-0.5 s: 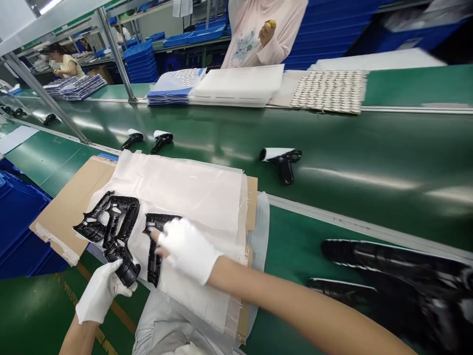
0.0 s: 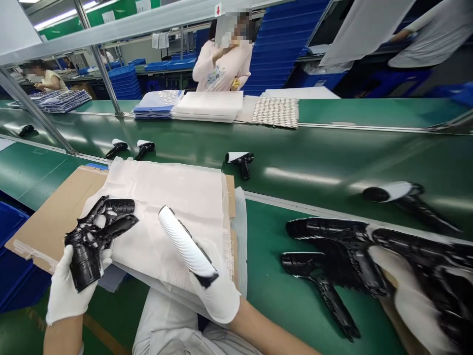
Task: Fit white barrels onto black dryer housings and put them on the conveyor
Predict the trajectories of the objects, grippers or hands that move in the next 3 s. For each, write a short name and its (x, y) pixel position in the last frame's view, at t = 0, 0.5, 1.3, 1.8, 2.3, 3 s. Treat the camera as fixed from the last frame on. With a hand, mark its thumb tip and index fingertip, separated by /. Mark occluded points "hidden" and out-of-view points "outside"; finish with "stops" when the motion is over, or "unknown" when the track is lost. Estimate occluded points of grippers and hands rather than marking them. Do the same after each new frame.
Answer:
black and white dryer shell: (189, 248) (197, 249) (235, 258) (214, 280) (170, 243) (170, 241)
black dryer half shell: (92, 251) (160, 241) hidden hidden hidden hidden
left hand: (75, 246)/(86, 236) (152, 231)/(161, 221) (251, 288)/(226, 225) (214, 284)/(193, 223) (144, 236)/(148, 206) (166, 237)/(152, 203)
right hand: (186, 257)/(182, 241) (216, 265)/(214, 252) (235, 270)/(231, 263) (219, 260)/(200, 295) (168, 262)/(162, 277) (155, 268)/(158, 271)

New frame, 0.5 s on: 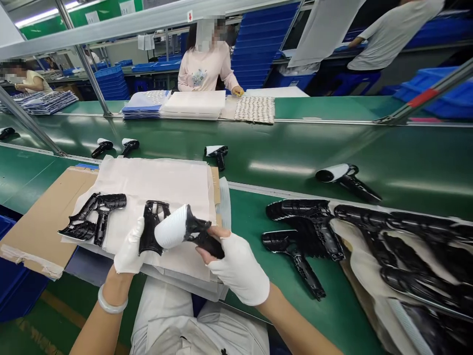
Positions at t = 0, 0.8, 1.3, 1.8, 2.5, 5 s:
black and white dryer shell: (186, 230) (219, 233) (200, 251) (160, 222) (161, 223) (161, 231)
left hand: (145, 217)/(153, 209) (227, 247)/(211, 206) (199, 252)/(181, 204) (136, 219)/(140, 194) (157, 219)/(143, 192) (129, 205)/(144, 198)
right hand: (203, 242)/(201, 230) (220, 245)/(217, 240) (206, 238)/(189, 267) (159, 235)/(154, 254) (148, 244)/(151, 251) unknown

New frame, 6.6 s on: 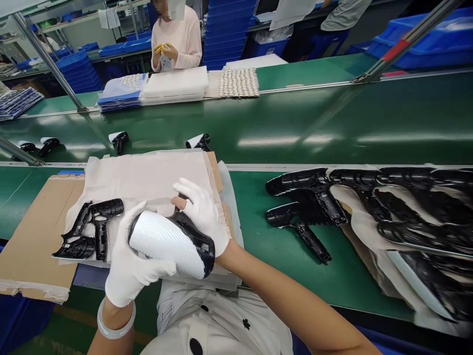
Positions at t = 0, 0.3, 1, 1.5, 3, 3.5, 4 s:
black and white dryer shell: (173, 243) (172, 239) (165, 232) (163, 237) (163, 200) (202, 122) (166, 138)
black dryer half shell: (75, 239) (75, 239) (75, 239) (75, 239) (75, 239) (84, 232) (81, 246)
left hand: (182, 259)/(144, 204) (180, 258)/(146, 203) (160, 229)/(143, 202) (159, 228)/(143, 204) (136, 199)/(154, 197) (72, 219)/(68, 216) (77, 248)/(47, 261)
right hand: (175, 199)/(168, 194) (184, 193)/(173, 197) (173, 203)/(170, 213) (170, 204)/(169, 214) unknown

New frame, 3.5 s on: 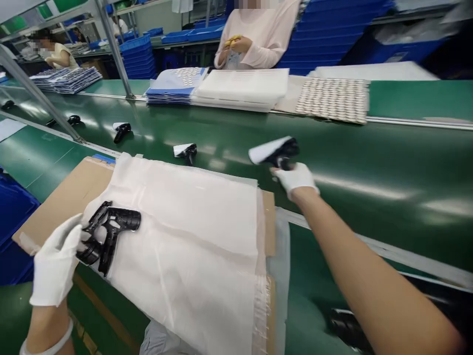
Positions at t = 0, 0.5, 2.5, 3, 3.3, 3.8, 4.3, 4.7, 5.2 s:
black and white dryer shell: (275, 153) (179, 212) stops
black and white dryer shell: (117, 229) (117, 229) (166, 335) (185, 351) (176, 351) (173, 326) (168, 352) (178, 321) (171, 316)
left hand: (81, 226)/(81, 217) (83, 246)/(56, 244) outside/(163, 285) (138, 326)/(143, 261) (147, 353)/(142, 265) (162, 331)/(137, 255) (144, 349)/(140, 266) (118, 293)/(145, 264) outside/(142, 266)
right hand: (273, 165)/(280, 169) (203, 168)/(196, 172) (167, 298)/outside outside outside outside unknown

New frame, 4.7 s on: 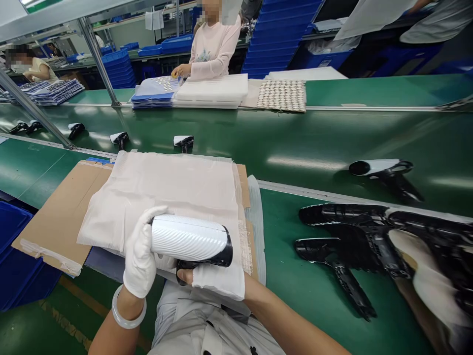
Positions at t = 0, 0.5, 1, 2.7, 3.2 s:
black and white dryer shell: (191, 243) (182, 241) (181, 247) (193, 239) (244, 141)
white foam sheet: (164, 199) (164, 199) (164, 199) (164, 199) (164, 213)
left hand: (147, 223)/(161, 210) (184, 251)/(161, 209) (192, 263)/(162, 208) (168, 209)/(170, 202) (175, 222)/(167, 206)
right hand: (173, 276)/(187, 269) (170, 268)/(175, 265) (186, 220)/(181, 224) (193, 203)/(179, 201) (246, 146)/(252, 148)

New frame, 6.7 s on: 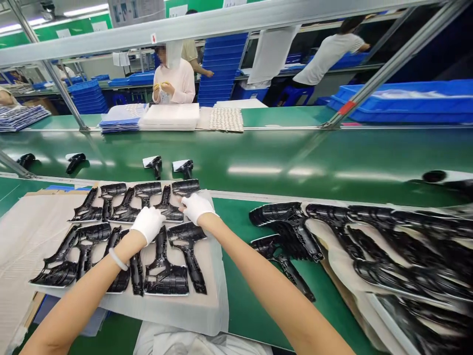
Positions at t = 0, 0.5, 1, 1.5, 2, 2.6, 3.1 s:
black and white dryer shell: (186, 189) (202, 223) (167, 241) (148, 256) (149, 275) (158, 260) (155, 267)
black dryer half shell: (169, 207) (129, 217) (132, 241) hidden hidden hidden hidden
left hand: (169, 223)/(164, 221) (124, 216)/(114, 218) (128, 254)/(115, 224) (125, 238)/(148, 229) (156, 301)/(146, 240) (133, 261)/(133, 228) (126, 245)/(137, 228)
right hand: (180, 208)/(181, 203) (208, 234)/(204, 229) (187, 246)/(181, 229) (169, 256)/(162, 243) (152, 261)/(151, 303) (156, 295)/(153, 309) (143, 309)/(147, 304)

